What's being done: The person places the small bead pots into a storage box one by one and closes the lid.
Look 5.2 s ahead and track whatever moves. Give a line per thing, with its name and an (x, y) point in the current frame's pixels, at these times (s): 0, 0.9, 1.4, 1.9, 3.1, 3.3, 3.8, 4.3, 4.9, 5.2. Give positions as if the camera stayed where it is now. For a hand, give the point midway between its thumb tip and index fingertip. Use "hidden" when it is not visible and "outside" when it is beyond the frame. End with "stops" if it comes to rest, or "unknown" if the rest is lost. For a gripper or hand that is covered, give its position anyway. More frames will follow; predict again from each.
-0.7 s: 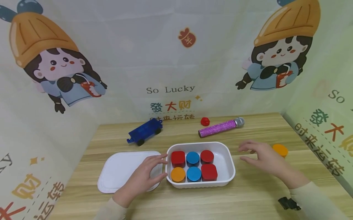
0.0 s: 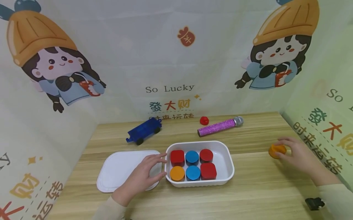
orange round bead pot: (277, 151) (272, 152) (253, 151) (233, 149) (220, 163) stops
right hand: (263, 147) (259, 149) (243, 149) (225, 149) (211, 162) (211, 162) (219, 157) stops

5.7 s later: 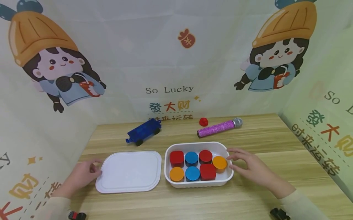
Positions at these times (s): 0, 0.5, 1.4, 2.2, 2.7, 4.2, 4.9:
white storage box lid: (130, 172) (129, 171) (123, 164) (153, 156) (173, 157) (191, 161) (193, 152)
left hand: (104, 164) (104, 161) (99, 156) (122, 147) (138, 148) (151, 155) (152, 156)
right hand: (220, 159) (220, 159) (220, 159) (220, 159) (219, 157) (221, 156) (225, 152)

